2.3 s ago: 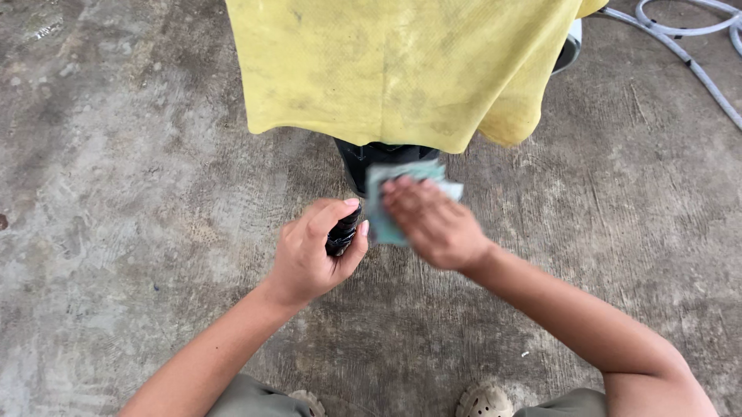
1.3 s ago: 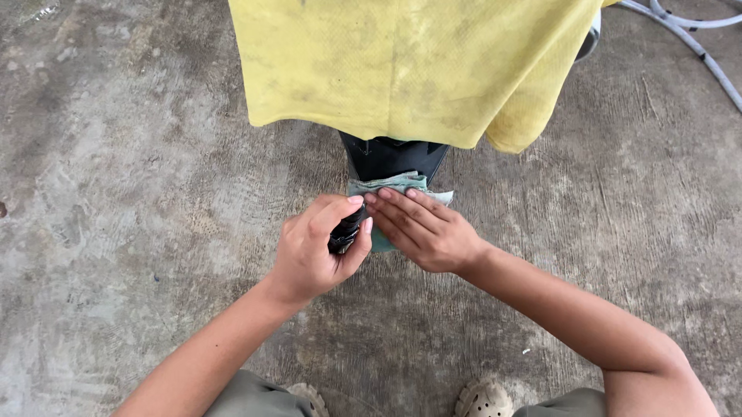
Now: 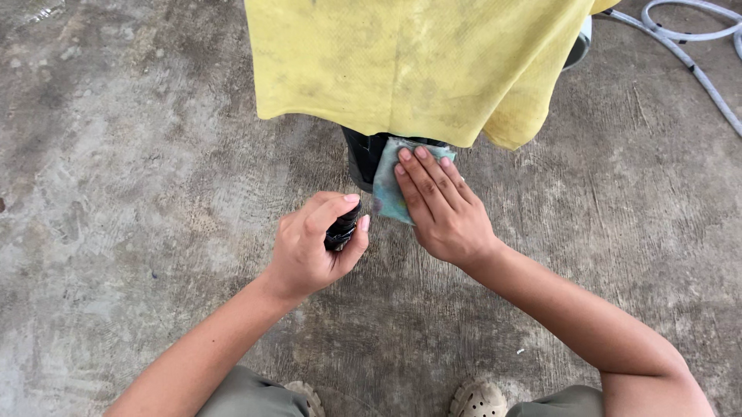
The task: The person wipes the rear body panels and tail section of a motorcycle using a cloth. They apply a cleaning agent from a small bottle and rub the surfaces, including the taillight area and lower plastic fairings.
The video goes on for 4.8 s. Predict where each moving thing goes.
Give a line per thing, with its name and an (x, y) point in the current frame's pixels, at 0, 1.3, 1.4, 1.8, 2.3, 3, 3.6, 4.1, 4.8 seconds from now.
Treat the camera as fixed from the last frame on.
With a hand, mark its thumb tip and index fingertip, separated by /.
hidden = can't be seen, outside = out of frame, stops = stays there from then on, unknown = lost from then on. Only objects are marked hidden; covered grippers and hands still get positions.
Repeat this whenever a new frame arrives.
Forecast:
left hand: (367, 221)/(345, 199) (367, 220)/(344, 197) (366, 221)/(343, 198) (365, 221)/(345, 197) (366, 220)/(346, 197) (367, 222)/(344, 200) (368, 224)/(348, 201) (360, 211)/(341, 181) (358, 206)/(342, 173)
right hand: (422, 204)/(405, 169) (406, 236)/(383, 213) (405, 248)/(385, 222) (425, 212)/(436, 177) (397, 220)/(378, 194) (409, 215)/(392, 191) (419, 203)/(408, 174) (428, 212)/(411, 185) (427, 217)/(410, 187)

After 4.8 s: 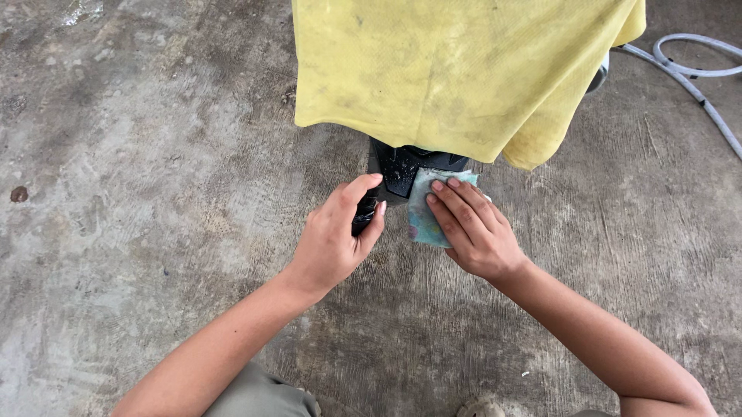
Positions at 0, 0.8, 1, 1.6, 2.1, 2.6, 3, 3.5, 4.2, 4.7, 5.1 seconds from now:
left hand: (383, 209)/(373, 175) (395, 225)/(383, 186) (394, 224)/(384, 191) (393, 226)/(380, 197) (393, 226)/(384, 196) (390, 222)/(380, 192) (390, 223)/(377, 195) (392, 222)/(379, 194) (390, 224)/(381, 195) (393, 224)/(383, 196) (397, 226)/(388, 196)
right hand: (446, 226)/(432, 196) (439, 198)/(435, 173) (414, 205)/(402, 176) (413, 215)/(400, 185) (428, 206)/(419, 173) (424, 217)/(414, 187) (399, 225)/(393, 194) (416, 215)/(414, 181) (424, 199)/(424, 168) (420, 202)/(418, 170) (426, 217)/(424, 189)

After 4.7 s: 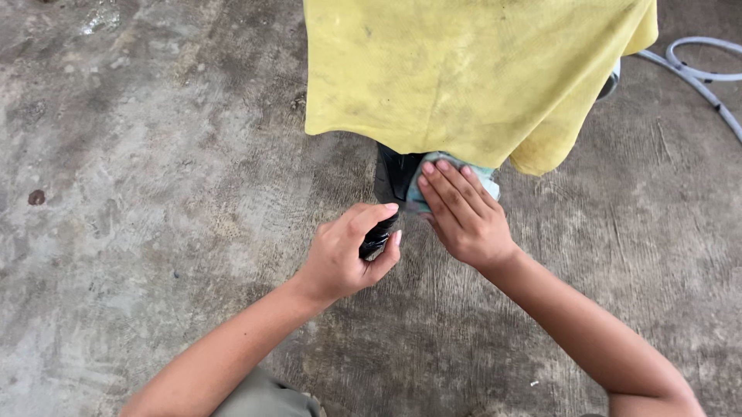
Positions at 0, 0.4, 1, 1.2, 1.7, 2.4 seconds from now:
left hand: (398, 231)/(388, 204) (402, 233)/(393, 204) (400, 232)/(392, 205) (396, 234)/(386, 208) (392, 236)/(381, 209) (393, 246)/(381, 219)
right hand: (424, 208)/(421, 177) (430, 222)/(428, 195) (399, 222)/(384, 197) (372, 193)/(353, 162) (386, 197)/(378, 159) (413, 230)/(430, 178)

